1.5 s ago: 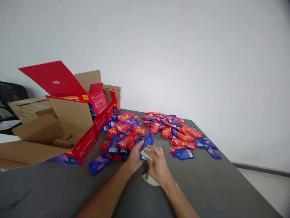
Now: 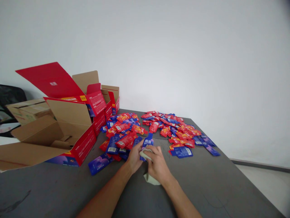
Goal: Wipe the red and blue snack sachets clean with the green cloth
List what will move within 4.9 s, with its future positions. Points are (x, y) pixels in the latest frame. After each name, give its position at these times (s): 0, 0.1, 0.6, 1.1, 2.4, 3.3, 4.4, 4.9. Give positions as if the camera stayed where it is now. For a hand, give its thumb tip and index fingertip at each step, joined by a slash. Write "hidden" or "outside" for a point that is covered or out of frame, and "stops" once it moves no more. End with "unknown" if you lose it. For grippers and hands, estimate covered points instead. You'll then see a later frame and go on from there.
pale green cloth: (149, 170) (148, 171) (166, 181) (175, 172) stops
smaller pile of red and blue sachets: (121, 136) (121, 136) (121, 136) (112, 140) (121, 133) (122, 127) (120, 128) (119, 126)
left hand: (177, 142)/(183, 143) (176, 141)/(182, 143) (180, 147)/(179, 141) (160, 141)/(161, 135) (154, 150)/(152, 135) (151, 138)/(151, 128) (153, 139)/(152, 129) (153, 136)/(151, 128)
right hand: (181, 159)/(173, 155) (179, 163)/(170, 162) (194, 164)/(191, 162) (158, 166)/(161, 143) (158, 149)/(159, 132) (156, 136)/(158, 125) (150, 137)/(156, 123) unknown

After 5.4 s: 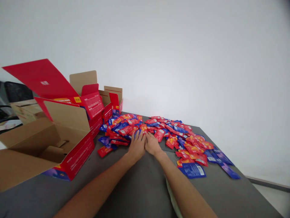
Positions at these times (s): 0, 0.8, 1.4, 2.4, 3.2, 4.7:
larger pile of red and blue sachets: (185, 140) (186, 126) (185, 127) (188, 141) (186, 132) (188, 138)
left hand: (176, 146)/(178, 136) (192, 124)/(189, 119) (197, 123)/(191, 120) (206, 139)/(200, 137) (196, 120)/(193, 116) (203, 124)/(200, 121)

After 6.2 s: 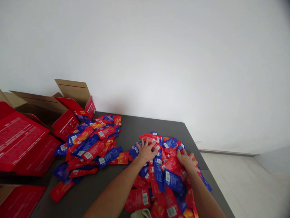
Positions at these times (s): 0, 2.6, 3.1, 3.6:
pale green cloth: (141, 214) outside outside hidden
larger pile of red and blue sachets: (164, 173) outside stops
left hand: (190, 152)/(187, 144) outside outside outside
right hand: (213, 152)/(217, 152) outside outside unknown

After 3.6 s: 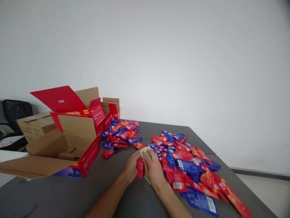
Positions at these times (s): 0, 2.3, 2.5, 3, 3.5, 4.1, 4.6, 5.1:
pale green cloth: hidden (145, 169) (158, 168) (157, 167) (155, 164) (150, 165) (144, 168) (149, 168)
red snack sachet: (140, 166) (139, 152) (133, 147) (121, 157) stops
red snack sachet: hidden hidden (147, 159) (146, 155) (145, 158) (144, 163) (144, 152) (141, 153)
left hand: (174, 154)/(175, 150) (166, 149)/(168, 147) (165, 151)/(165, 147) (176, 164)/(185, 159) unknown

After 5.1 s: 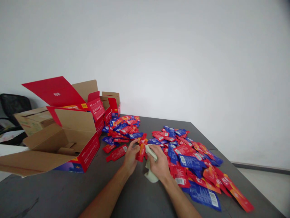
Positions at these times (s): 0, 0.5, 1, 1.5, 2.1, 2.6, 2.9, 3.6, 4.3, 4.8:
pale green cloth: (151, 162) (146, 161) (142, 166) (157, 165) (157, 164) (156, 163) (153, 159) (153, 160) (156, 161) (153, 160)
red snack sachet: (142, 148) (144, 152) (142, 150) (128, 142) (123, 149) stops
blue snack sachet: hidden hidden hidden (146, 149) (149, 150) (145, 147) (146, 157) (147, 158) (143, 148) (141, 152)
left hand: (172, 148)/(170, 141) (172, 146)/(177, 148) (172, 147)/(175, 146) (161, 146)/(161, 138) (181, 160)/(183, 151) (174, 147)/(174, 151) (177, 151)/(180, 144) (177, 158)/(181, 144) (176, 151)/(177, 147) (173, 147)/(176, 146)
right hand: (182, 156)/(180, 149) (179, 161)/(174, 152) (176, 168)/(166, 163) (189, 155)/(185, 149) (190, 156)/(186, 151) (188, 154)/(185, 148) (186, 155)/(182, 146) (187, 155)/(183, 147) (190, 149)/(189, 143) (186, 153)/(184, 145)

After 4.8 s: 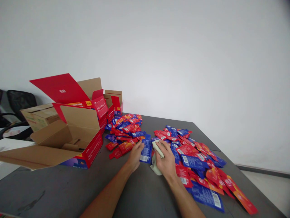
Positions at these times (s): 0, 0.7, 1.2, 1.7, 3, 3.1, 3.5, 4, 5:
pale green cloth: (157, 157) (146, 162) (162, 160) (161, 160) (150, 162) (155, 159) (145, 163) (153, 162) (155, 157)
blue snack sachet: (146, 150) (145, 148) (129, 143) (128, 145) stops
red snack sachet: (151, 153) (151, 153) (151, 153) (152, 152) (145, 156) (148, 160) (145, 149) (146, 153) (149, 159)
left hand: (176, 145)/(179, 145) (174, 143)/(180, 144) (165, 147)/(168, 141) (181, 158)/(180, 155) (177, 144)/(184, 148) (179, 146)/(186, 150) (174, 143)/(182, 145) (177, 153)/(179, 146) (181, 148)/(187, 150)
right hand: (190, 151)/(187, 144) (180, 166)/(171, 159) (196, 151)/(192, 145) (193, 152)/(189, 147) (183, 162)/(175, 155) (186, 157)/(180, 149) (180, 168)/(170, 165) (183, 159)/(177, 152) (188, 156)/(183, 148)

